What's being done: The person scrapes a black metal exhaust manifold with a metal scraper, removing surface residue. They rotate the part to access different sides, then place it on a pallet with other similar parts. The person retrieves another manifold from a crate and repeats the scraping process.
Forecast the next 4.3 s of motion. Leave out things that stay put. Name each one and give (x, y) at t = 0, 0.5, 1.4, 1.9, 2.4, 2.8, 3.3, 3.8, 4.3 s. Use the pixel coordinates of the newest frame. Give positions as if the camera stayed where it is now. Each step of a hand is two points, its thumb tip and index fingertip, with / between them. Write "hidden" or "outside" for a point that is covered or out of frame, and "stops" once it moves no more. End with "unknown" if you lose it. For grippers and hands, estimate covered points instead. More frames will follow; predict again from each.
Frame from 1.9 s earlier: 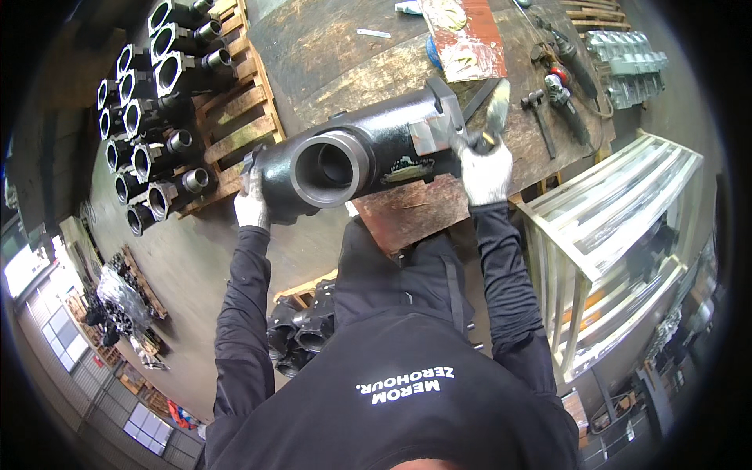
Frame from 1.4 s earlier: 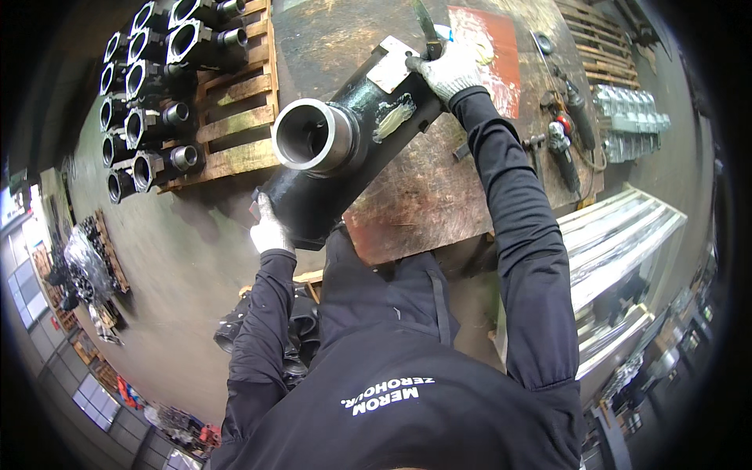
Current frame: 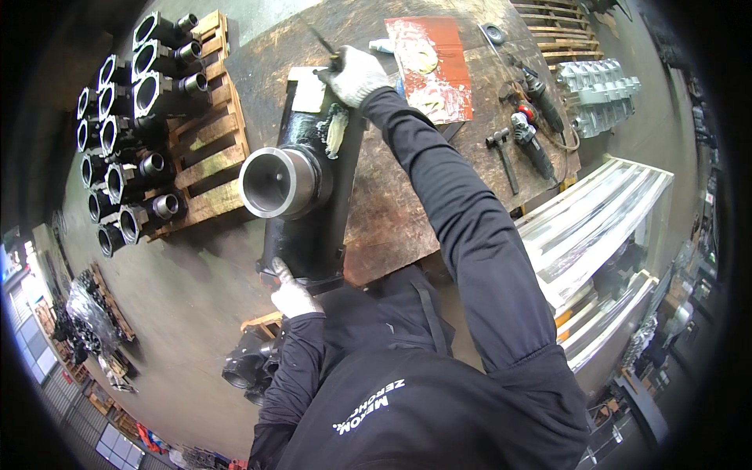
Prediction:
black cast metal manifold: (313, 176) (315, 168) (319, 165) (319, 164) (320, 165) (321, 164) (325, 165) (325, 167) (325, 171)
metal scraper knife: (325, 47) (378, 60) (450, 129) (436, 140) (434, 140) (429, 144) (424, 138) (364, 110) (360, 118)
left hand: (276, 257)/(284, 266) (289, 251)/(302, 256) (287, 249)/(294, 250) (292, 248)/(298, 248) (292, 248)/(299, 248) (294, 249)/(298, 249) (299, 247)/(304, 249) (301, 251)/(304, 254) (306, 256)/(302, 258)
right hand: (318, 76)/(338, 66) (364, 68)/(383, 60) (450, 143)/(454, 132) (439, 150)/(439, 140) (440, 148)/(433, 145) (433, 149)/(432, 139) (424, 146)/(417, 137) (378, 125)/(369, 110) (376, 135)/(366, 117)

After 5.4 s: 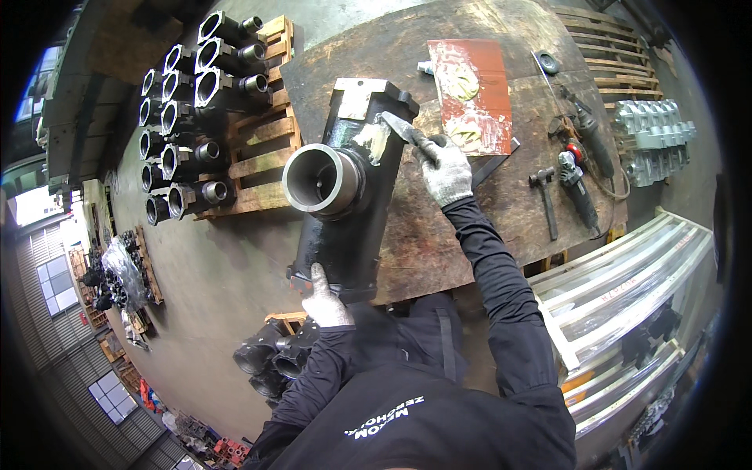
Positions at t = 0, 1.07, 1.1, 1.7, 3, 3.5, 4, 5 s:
black cast metal manifold: (353, 188) (351, 197) (351, 197) (349, 213) (363, 274) (340, 250) (340, 233) (349, 231)
metal scraper knife: (409, 134) (457, 166) (451, 151) (408, 53) (465, 331) (455, 311) (457, 249) (495, 168)
left hand: (317, 266)/(315, 265) (324, 265)/(330, 274) (325, 265)/(330, 274) (324, 274)/(325, 276) (289, 269)/(297, 273) (261, 214)/(270, 215) (257, 235)/(263, 246) (257, 233)/(265, 241)
right hand: (415, 154)/(411, 136) (446, 174)/(448, 157) (449, 167)/(454, 150) (396, 78)/(415, 76) (457, 315)/(465, 318) (436, 295)/(440, 300) (435, 244)/(436, 247) (491, 180)/(500, 177)

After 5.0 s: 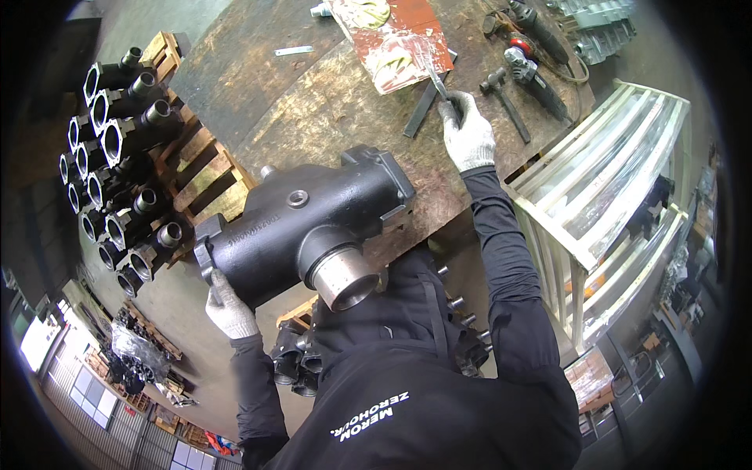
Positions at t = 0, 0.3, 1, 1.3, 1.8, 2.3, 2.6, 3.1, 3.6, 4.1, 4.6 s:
metal scraper knife: (441, 89) (427, 94) (392, 182) (383, 205) (375, 209) (379, 225) (386, 231) (379, 227) (384, 218) (396, 219) (410, 211)
left hand: (216, 272)/(230, 274) (216, 272)/(230, 273) (216, 273)/(230, 276) (217, 274)/(230, 277) (217, 275)/(233, 281) (214, 272)/(228, 276) (214, 270)/(228, 274) (210, 271)/(228, 276) (212, 277)/(228, 281) (216, 280)/(229, 282) (223, 287)/(233, 286)
right hand: (442, 105)/(450, 98) (429, 106)/(434, 96) (408, 194)/(402, 186) (393, 222)/(390, 208) (389, 225)/(386, 210) (388, 243)/(386, 225) (391, 250)/(392, 231) (387, 251)/(389, 233) (392, 235)/(393, 219) (399, 235)/(399, 214) (414, 227)/(419, 210)

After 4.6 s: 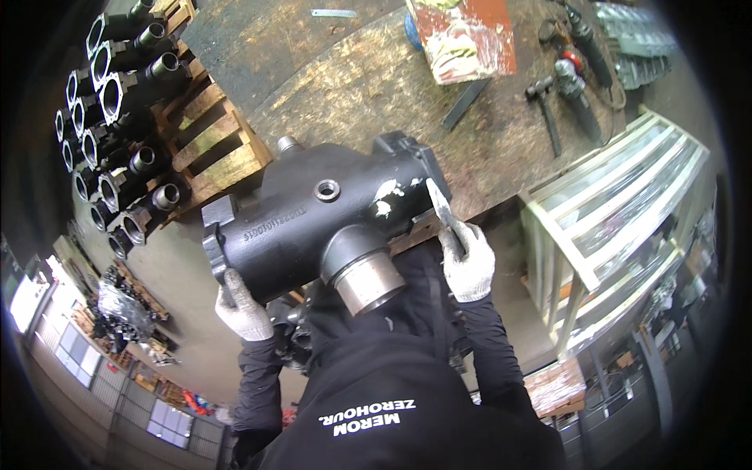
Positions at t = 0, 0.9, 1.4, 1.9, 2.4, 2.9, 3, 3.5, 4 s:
black cast metal manifold: (329, 217) (329, 219) (330, 230) (332, 229) (334, 228) (331, 231) (326, 230) (309, 226) (307, 223)
metal scraper knife: (444, 213) (489, 98) (404, 199) (393, 227) (384, 203) (387, 188) (392, 181) (308, 232) (288, 239)
left hand: (230, 273)/(239, 270) (235, 279)/(242, 275) (234, 291)/(242, 284) (241, 293)/(243, 288) (248, 294)/(248, 291) (255, 300)/(249, 296) (259, 298)/(253, 294) (257, 285)/(262, 285) (264, 283)/(265, 282)
right hand: (446, 230)/(454, 213) (488, 118)/(493, 103) (428, 216)/(421, 202) (406, 246)/(398, 224) (402, 222)/(398, 205) (403, 203)/(402, 188) (409, 200)/(405, 184) (333, 246)/(324, 227) (311, 253)/(302, 235)

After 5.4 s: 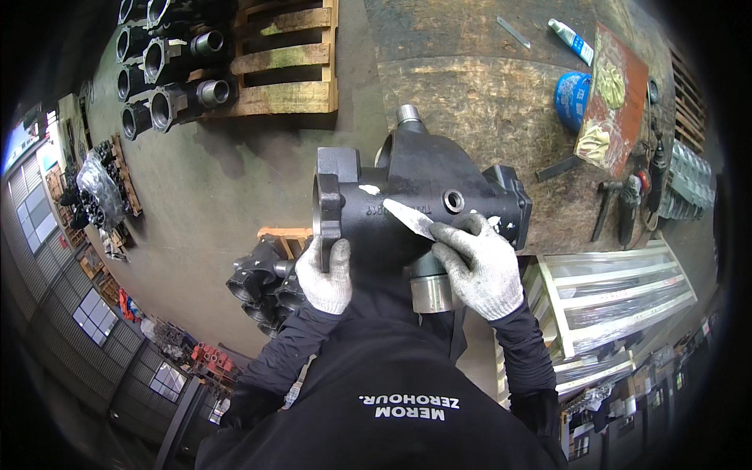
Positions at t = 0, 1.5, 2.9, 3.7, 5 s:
black cast metal manifold: (419, 206) (438, 219) (454, 231) (414, 212) (421, 201)
metal scraper knife: (423, 226) (539, 277) (515, 241) (462, 254) (491, 257)
left hand: (343, 241)/(341, 238) (347, 179)/(353, 183) (402, 282)/(358, 238) (334, 215)/(323, 216) (341, 174)/(326, 189)
right hand: (436, 245)/(434, 222) (504, 271)/(519, 266) (503, 242)/(504, 243) (478, 281)/(487, 269) (479, 261)/(495, 261)

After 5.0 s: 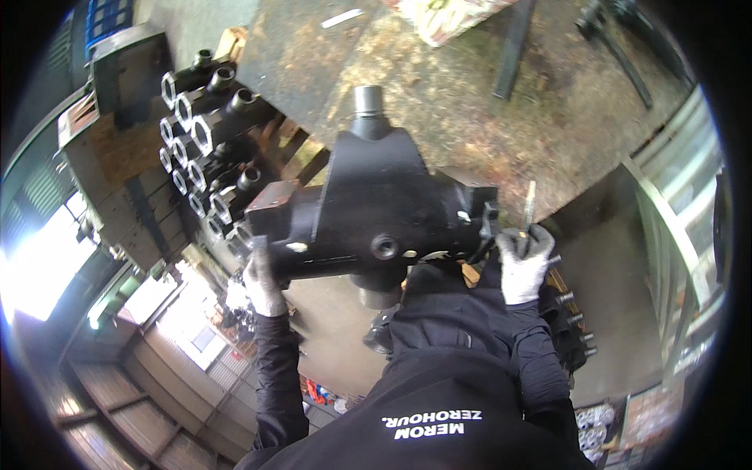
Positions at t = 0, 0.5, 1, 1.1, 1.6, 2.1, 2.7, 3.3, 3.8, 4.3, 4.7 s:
black cast metal manifold: (374, 217) (393, 236) (399, 248) (401, 250) (408, 262) (384, 270) (425, 243) (488, 179) (512, 166) (518, 160) (474, 204)
metal scraper knife: (526, 221) (536, 209) (539, 211) (540, 210) (526, 169) outside outside outside stops
left hand: (257, 245)/(280, 252) (308, 305)/(311, 293) (333, 333)/(334, 317) (336, 336)/(336, 318) (354, 357)/(357, 340) (406, 319)/(372, 295) (547, 233)/(463, 210) (530, 401)/(506, 293) (299, 288)/(304, 283) (308, 317)/(326, 287) (421, 314)/(420, 259)
right hand: (500, 237)/(527, 224) (520, 220)/(525, 219) (524, 220)/(526, 220) (524, 219)/(526, 220) (510, 188)/(524, 181) (508, 18)/outside outside (632, 249)/(643, 223) (586, 229)/(649, 178) (596, 216)/(623, 161) (582, 242)/(639, 184)

